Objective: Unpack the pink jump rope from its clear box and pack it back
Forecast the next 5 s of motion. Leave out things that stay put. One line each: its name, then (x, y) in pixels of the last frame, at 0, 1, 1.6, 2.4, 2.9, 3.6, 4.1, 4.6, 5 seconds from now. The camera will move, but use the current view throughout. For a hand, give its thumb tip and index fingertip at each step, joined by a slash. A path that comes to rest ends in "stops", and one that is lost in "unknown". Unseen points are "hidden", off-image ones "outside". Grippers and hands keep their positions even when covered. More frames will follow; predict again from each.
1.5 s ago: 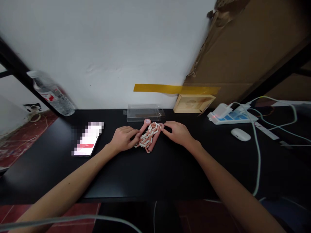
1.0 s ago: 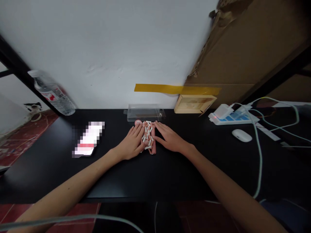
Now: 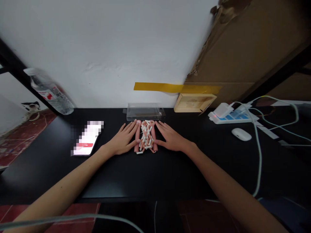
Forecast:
pink beaded jump rope: (146, 136) (147, 135) (155, 137) (153, 138) (159, 127) (145, 133) (151, 128) (150, 129) (148, 133)
left hand: (140, 140)/(140, 122) (141, 139)/(139, 126) (153, 147)/(153, 130) (137, 133)/(133, 123) (144, 121)/(149, 124) (146, 131)/(160, 132) (149, 125)/(160, 135) (149, 130)/(160, 133) (151, 132)/(161, 135)
right hand: (152, 143)/(153, 121) (152, 136)/(152, 122) (150, 124)/(151, 123) (142, 133)/(146, 123) (151, 114)/(154, 113) (144, 108)/(135, 112) (149, 107)/(146, 104) (153, 103)/(147, 106) (153, 106)/(140, 108)

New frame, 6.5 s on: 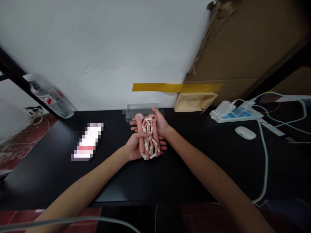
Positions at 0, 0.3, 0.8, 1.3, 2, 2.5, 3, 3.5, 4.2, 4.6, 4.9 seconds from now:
pink beaded jump rope: (148, 136) (148, 136) (149, 136) (149, 136) (151, 135) (151, 135) (150, 134) (149, 133) (138, 120) (149, 130) (150, 134)
left hand: (150, 135)/(162, 138) (148, 134)/(163, 136) (149, 136)/(163, 138) (149, 134)/(163, 134) (153, 136)/(164, 137) (153, 137)/(164, 138) (151, 135)/(164, 133) (145, 130)/(162, 133) (138, 130)/(139, 123) (147, 137)/(142, 126) (150, 143)/(148, 126)
right hand: (149, 109)/(134, 114) (150, 108)/(134, 114) (151, 108)/(135, 114) (151, 107)/(135, 113) (153, 106)/(137, 112) (154, 105)/(136, 117) (154, 105)/(136, 114) (155, 105)/(137, 110) (163, 98)/(150, 102) (154, 136)/(153, 119) (153, 140)/(149, 125)

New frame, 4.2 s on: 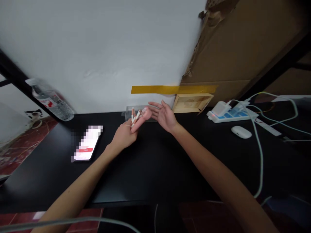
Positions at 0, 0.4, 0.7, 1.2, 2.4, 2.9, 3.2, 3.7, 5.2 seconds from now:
pink beaded jump rope: (138, 121) (148, 131) (149, 135) (147, 134) (147, 134) (148, 134) (148, 134) (148, 134) (150, 135)
left hand: (137, 131)/(138, 124) (146, 138)/(141, 127) (149, 144)/(147, 127) (146, 142)/(145, 126) (145, 143)/(145, 126) (144, 143)/(144, 127) (145, 143)/(144, 127) (145, 144)/(145, 126) (135, 127)/(135, 117)
right hand: (161, 99)/(149, 104) (153, 137)/(152, 120) (152, 141)/(148, 126) stops

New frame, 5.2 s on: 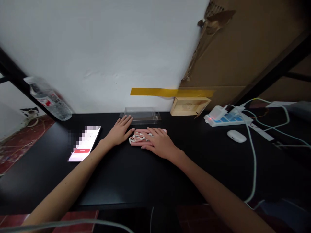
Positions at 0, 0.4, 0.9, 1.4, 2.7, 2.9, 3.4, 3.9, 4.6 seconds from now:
pink beaded jump rope: (148, 137) (155, 137) (156, 135) (166, 134) (166, 130) (166, 131) (165, 132) (164, 129) (165, 127)
clear plastic box: (141, 116) (133, 123) (129, 122) (130, 127) (132, 128) stops
left hand: (133, 128)/(133, 118) (129, 122)/(125, 117) (132, 128)/(131, 117) (130, 136)/(133, 123) (131, 138)/(134, 124) (131, 138)/(134, 124) (132, 138)/(133, 123) (131, 139)/(135, 124) (135, 138)/(136, 123)
right hand: (142, 146)/(140, 132) (152, 143)/(147, 134) (151, 143)/(148, 130) (163, 141)/(158, 123) (162, 138)/(163, 122) (163, 139)/(162, 122) (164, 140)/(162, 123) (161, 137)/(161, 121) (162, 135)/(164, 121)

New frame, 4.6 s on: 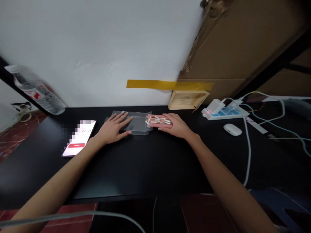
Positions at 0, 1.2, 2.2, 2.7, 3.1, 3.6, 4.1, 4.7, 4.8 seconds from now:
right hand: (159, 129)/(161, 115) (164, 125)/(166, 116) (158, 129)/(155, 117) (148, 136)/(146, 125) (159, 129)/(161, 112) (158, 133)/(156, 116) (155, 132)/(154, 117) (153, 127)/(158, 116) (153, 127)/(157, 115)

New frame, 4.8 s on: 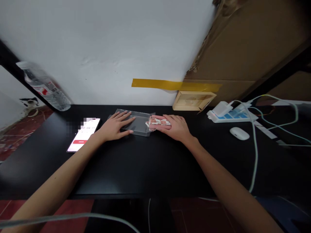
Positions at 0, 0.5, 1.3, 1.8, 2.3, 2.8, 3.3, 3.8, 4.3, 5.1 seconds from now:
right hand: (156, 127)/(161, 115) (159, 129)/(158, 116) (155, 128)/(157, 116) (170, 133)/(170, 113) (164, 132)/(163, 113) (166, 135)/(164, 118) (162, 134)/(161, 113) (161, 124)/(161, 115) (172, 112)/(167, 112) (159, 132)/(156, 120)

